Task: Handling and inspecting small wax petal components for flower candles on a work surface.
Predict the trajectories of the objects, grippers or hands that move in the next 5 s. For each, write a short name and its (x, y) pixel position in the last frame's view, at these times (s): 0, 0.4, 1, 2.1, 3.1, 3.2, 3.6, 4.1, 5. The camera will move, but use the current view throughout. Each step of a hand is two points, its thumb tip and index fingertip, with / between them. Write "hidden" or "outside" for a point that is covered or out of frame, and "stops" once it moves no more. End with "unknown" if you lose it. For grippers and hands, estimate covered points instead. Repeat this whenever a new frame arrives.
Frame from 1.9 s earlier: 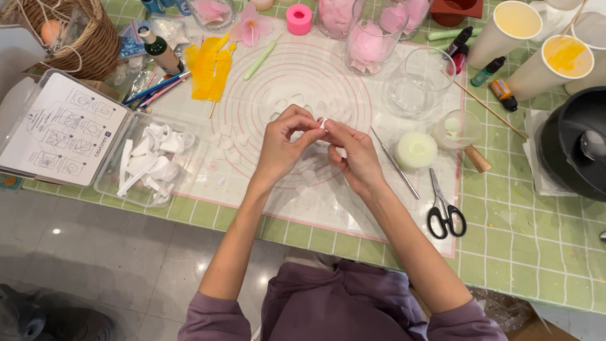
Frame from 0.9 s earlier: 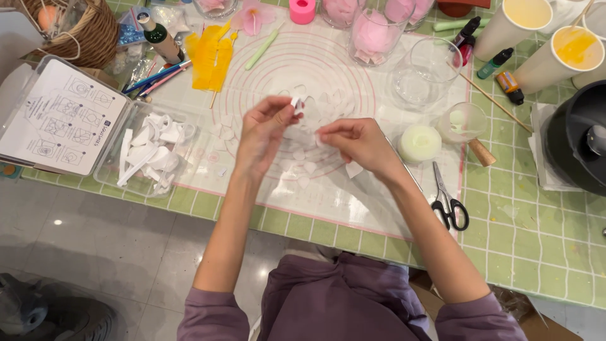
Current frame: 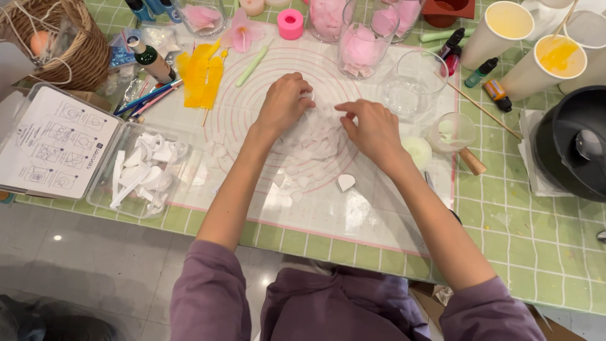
small white petal cutter: (308, 96) (309, 95) (310, 99) hidden (310, 92) (311, 92) (313, 94) (307, 90) (317, 107)
left hand: (311, 104)/(308, 93) (311, 107)/(310, 94) (296, 108)/(302, 108) (307, 101)/(310, 96) (304, 97)/(305, 88) (304, 98)/(305, 88) (306, 99)/(306, 90) (302, 97)/(304, 89) (313, 119)/(308, 107)
right hand: (345, 119)/(338, 109) (334, 107)/(319, 97) (321, 101)/(315, 106) (361, 150)/(355, 143) (321, 98)/(329, 78) (317, 96)/(322, 78) (320, 106)/(322, 93) (321, 109)/(322, 93) (327, 101)/(318, 99)

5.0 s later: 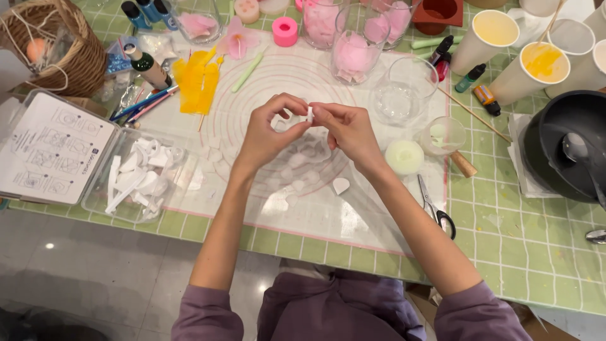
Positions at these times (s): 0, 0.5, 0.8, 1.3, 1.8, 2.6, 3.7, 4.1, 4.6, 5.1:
small white petal cutter: (310, 115) (327, 120) (332, 126) (334, 131) (336, 129) (330, 132) (290, 124) (280, 117) hidden hidden
white plastic petal cutter: hidden (345, 151) (350, 157) (350, 162) (351, 162) (354, 164) hidden hidden hidden hidden
left hand: (306, 126)/(301, 114) (329, 129)/(325, 120) (333, 135)/(332, 126) (333, 140)/(334, 134) (333, 136)/(331, 133) (330, 143)/(325, 141) (297, 135)/(284, 117) (286, 126)/(274, 106) (319, 101)/(317, 87) (314, 105)/(318, 95)
right hand: (319, 109)/(311, 107) (337, 118)/(325, 121) (343, 124)/(333, 131) (345, 131)/(335, 135) (349, 127)/(338, 133) (341, 139)/(331, 135) (327, 166)/(328, 163) (329, 169)/(332, 165) (349, 107)/(346, 103) (329, 97)/(336, 97)

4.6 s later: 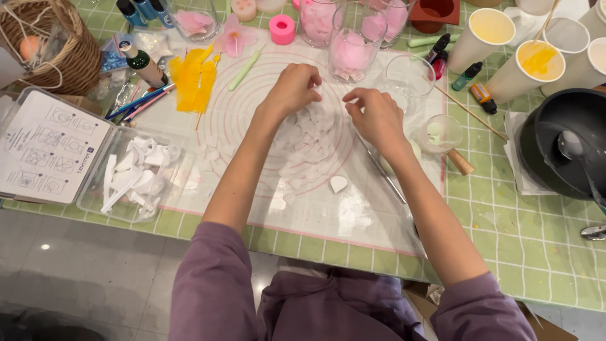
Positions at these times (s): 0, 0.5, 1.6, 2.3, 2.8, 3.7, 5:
small white petal cutter: hidden hidden (317, 97) hidden hidden (319, 78) (311, 103)
left hand: (318, 98)/(316, 84) (313, 103)/(317, 93) (308, 100)/(313, 97) (313, 93)/(320, 90) (312, 100)/(321, 95) (315, 87)/(309, 70) (308, 111)/(303, 98)
right hand: (349, 105)/(346, 101) (329, 95)/(335, 95) (319, 98)/(336, 92) (328, 87)/(334, 103) (325, 110)/(336, 112) (337, 75)/(326, 84) (321, 102)/(308, 102)

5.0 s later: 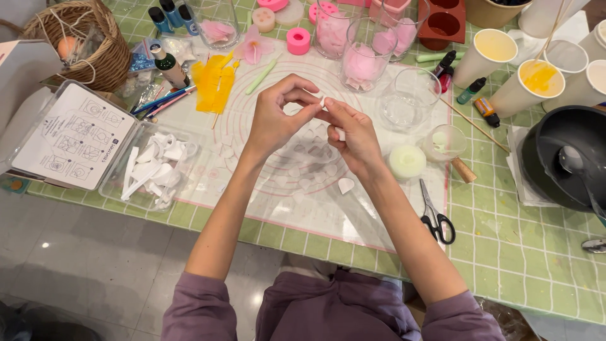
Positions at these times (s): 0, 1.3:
right hand: (331, 101)/(319, 102) (330, 113)/(322, 114)

